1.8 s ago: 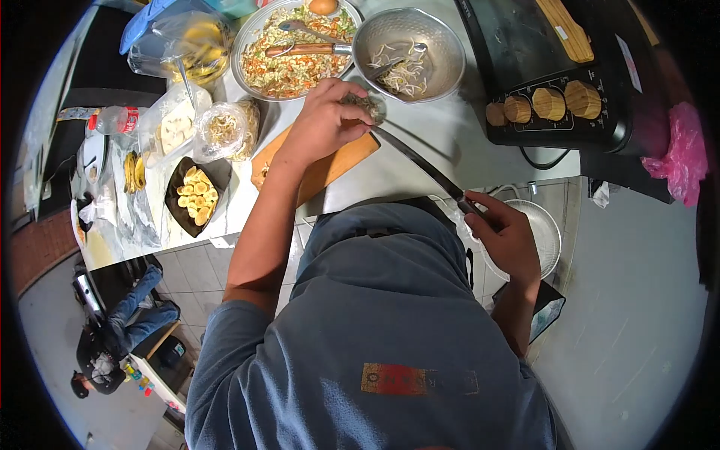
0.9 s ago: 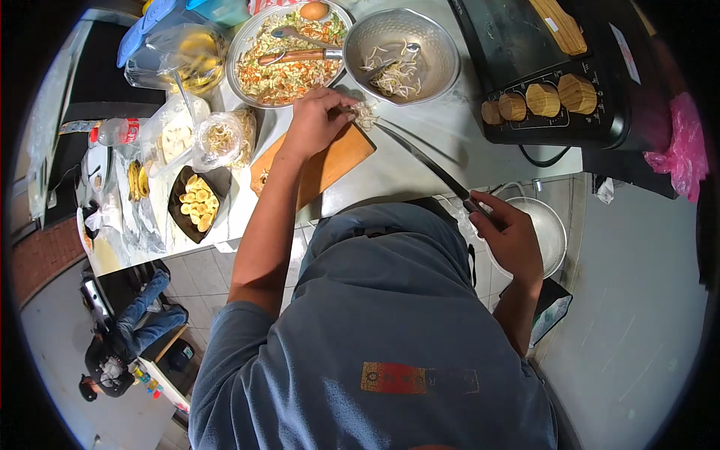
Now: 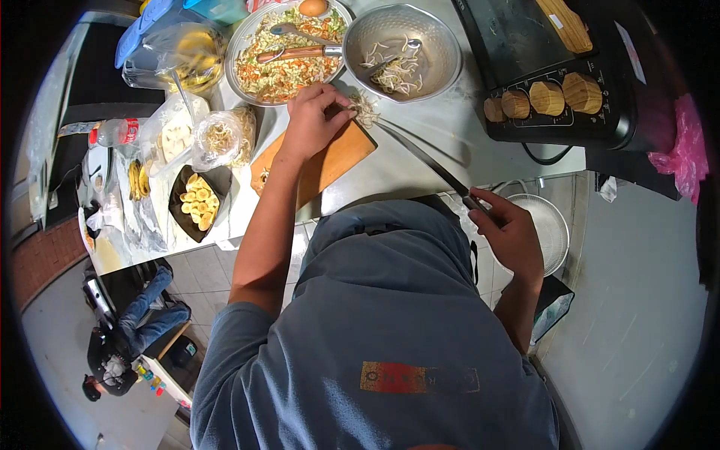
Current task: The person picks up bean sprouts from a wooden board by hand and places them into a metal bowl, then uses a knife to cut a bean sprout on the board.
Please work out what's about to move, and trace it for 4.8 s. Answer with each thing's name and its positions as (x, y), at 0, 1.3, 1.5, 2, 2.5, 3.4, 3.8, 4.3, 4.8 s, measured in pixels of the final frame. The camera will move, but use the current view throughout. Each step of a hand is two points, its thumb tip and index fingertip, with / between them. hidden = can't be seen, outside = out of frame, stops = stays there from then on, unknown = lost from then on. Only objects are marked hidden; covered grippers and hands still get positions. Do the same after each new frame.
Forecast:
long kitchen knife: (441, 172) (434, 176) (435, 176) (437, 182) (440, 187) (436, 188) (434, 188) (420, 178) (427, 168)
left hand: (347, 112)/(347, 103) (336, 103)/(335, 100) (335, 102)/(339, 94) (345, 107)/(342, 102) (345, 107)/(343, 101) (344, 110)/(339, 101) (340, 110)/(332, 99) (317, 130)/(309, 123) (314, 130)/(310, 127)
right hand: (472, 214)/(473, 191) (463, 217)/(466, 194) (465, 216)/(467, 192) (467, 225)/(469, 202) (470, 228)/(471, 206) (466, 228)/(466, 203) (465, 226)/(465, 201) (455, 217)/(456, 191) (460, 207)/(461, 181)

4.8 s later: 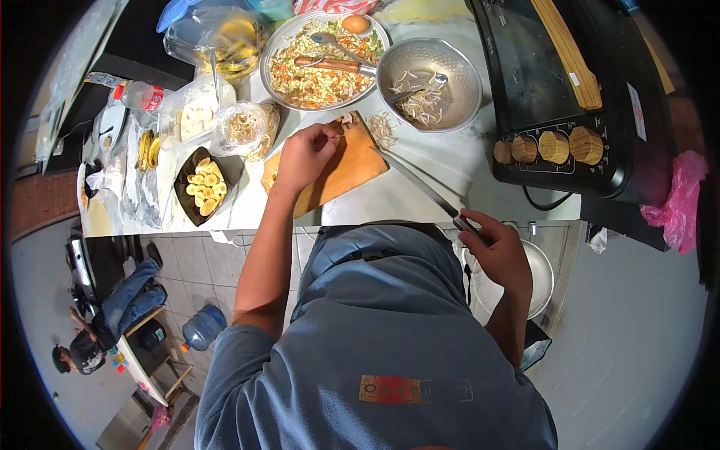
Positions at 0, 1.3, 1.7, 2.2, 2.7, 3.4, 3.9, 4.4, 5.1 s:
long kitchen knife: (434, 196) (427, 190) (396, 185) (380, 188) (380, 187) (390, 187) (439, 193) (429, 190) (387, 178)
bean sprout: (335, 136) (327, 153) (326, 153) (329, 152) (328, 152) (327, 152) (367, 111) hidden hidden
left hand: (334, 141)/(331, 138) (326, 158)/(322, 147) (327, 156)/(316, 151) (328, 154)/(319, 153) (328, 154)/(319, 154) (328, 154)/(319, 153) (366, 112)/(356, 111) (360, 96)/(354, 92) (276, 186)/(267, 178)
right hand: (459, 237)/(463, 213) (450, 227)/(453, 204) (422, 219)/(417, 199) (408, 219)/(402, 200) (409, 219)/(404, 199) (415, 221)/(413, 200) (455, 225)/(456, 206) (450, 223)/(449, 203) (424, 204)/(424, 181)

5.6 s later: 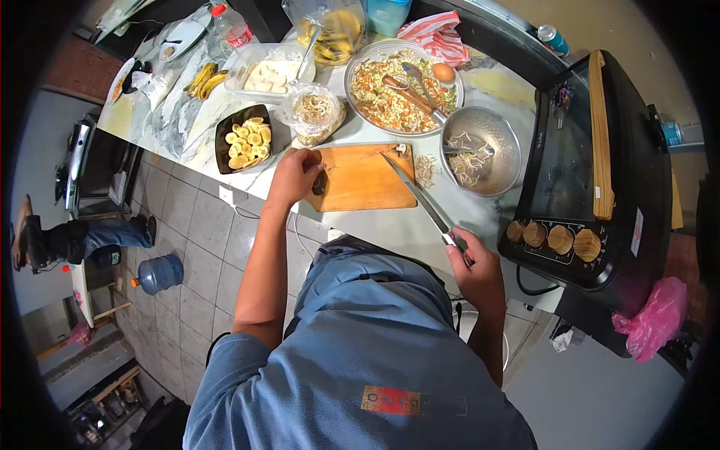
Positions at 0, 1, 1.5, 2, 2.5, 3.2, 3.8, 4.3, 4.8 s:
long kitchen knife: (429, 209) (433, 212) (439, 215) (442, 224) (436, 223) (417, 222) (413, 226) (420, 231) (451, 238)
bean sprout: (322, 165) (327, 156) (361, 158) (378, 169) (382, 172) stops
left hand: (321, 166)/(315, 161) (322, 163)/(318, 160) (362, 167)/(360, 165) (371, 181)/(358, 177) (374, 170)/(370, 163) (379, 178)/(368, 177) (379, 177)/(369, 176) (380, 177)/(368, 176) (380, 175)/(374, 172)
right hand: (450, 249)/(454, 232) (450, 252)/(455, 233) (452, 255)/(458, 236) (451, 260)/(458, 244) (445, 261)/(452, 245) (426, 255)/(425, 241) (424, 258)/(423, 242) (429, 266)/(430, 248) (455, 271)/(458, 254)

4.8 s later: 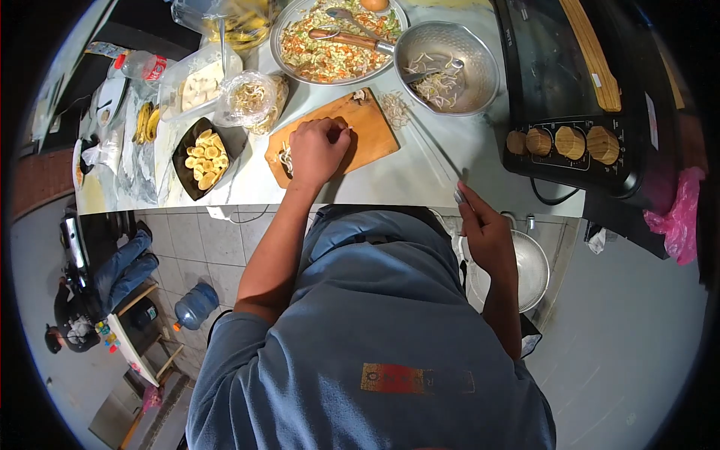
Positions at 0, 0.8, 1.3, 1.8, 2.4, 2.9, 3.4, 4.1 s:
long kitchen knife: (447, 172) (450, 182) (409, 165) (397, 163) (402, 164) (411, 159) (397, 174) (391, 178)
bean sprout: (349, 129) (396, 62) hidden hidden hidden hidden hidden hidden
bean sprout: hidden hidden hidden hidden (294, 138) (333, 136) stops
left hand: (346, 132)/(340, 131) (394, 66)/(391, 63) (285, 138)/(283, 135) (292, 152)/(284, 150) (291, 143)/(287, 141) (334, 140)/(327, 134) (331, 143)/(321, 142) (330, 142)/(321, 145)
right hand: (462, 207)/(460, 186) (468, 220)/(467, 198) (444, 197)/(442, 173) (435, 190)/(433, 166) (437, 193)/(435, 169) (441, 191)/(439, 170) (425, 202)/(420, 187) (416, 208)/(412, 195)

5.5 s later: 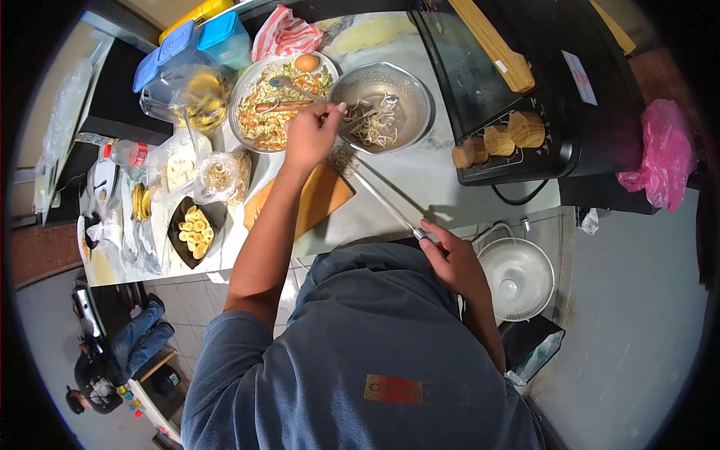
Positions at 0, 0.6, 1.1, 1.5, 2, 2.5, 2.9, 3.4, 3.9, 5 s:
long kitchen knife: (399, 215) (370, 211) (348, 201) (344, 203) (346, 200) (352, 203) (354, 204) (360, 201) (362, 201) (359, 206)
bean sprout: hidden hidden (256, 214) (246, 213) (257, 209) (259, 213) (263, 205) (283, 195) (299, 183) (301, 182)
bean sprout: hidden hidden hidden hidden hidden hidden (266, 213) (291, 206) stops
left hand: (343, 108)/(335, 115) (250, 187)/(252, 190) (255, 220)/(251, 218) (248, 216)/(247, 218) (253, 210)/(254, 206) (256, 218)/(254, 213) (261, 218)/(257, 213) (276, 200)/(274, 200) (299, 193)/(291, 194) (298, 185)/(295, 187)
right hand: (423, 245)/(425, 225) (402, 225)/(398, 210) (385, 213)/(379, 195) (376, 217)/(374, 199) (376, 218)/(375, 199) (380, 223)/(379, 203) (383, 225)/(383, 205) (390, 222)/(387, 202) (390, 222)/(387, 209) (383, 229)/(383, 215)

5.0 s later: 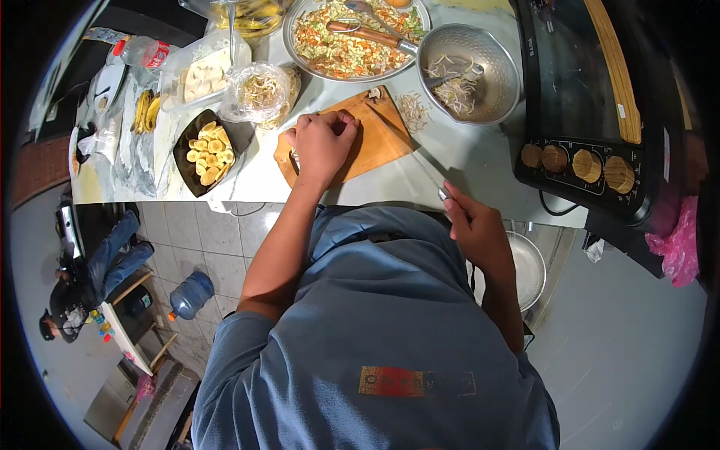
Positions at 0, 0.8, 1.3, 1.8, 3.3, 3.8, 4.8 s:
long kitchen knife: (424, 170) (460, 188) (455, 183) (428, 166) (406, 179) (404, 180) (464, 199)
bean sprout: (357, 121) (416, 76) hidden hidden hidden hidden hidden
bean sprout: (338, 146) (338, 146) (338, 146) (339, 145) (345, 135) (343, 135) (405, 88)
left hand: (354, 125)/(347, 126) (415, 83)/(407, 77) (368, 81)/(366, 79) (331, 151)/(323, 145) (342, 142)/(331, 144) (342, 141)/(330, 143) (408, 92)/(399, 90)
right hand: (447, 203)/(445, 186) (475, 221)/(472, 206) (473, 215)/(468, 198) (458, 196)/(450, 178) (432, 209)/(427, 194) (433, 208)/(428, 192) (482, 229)/(478, 211)

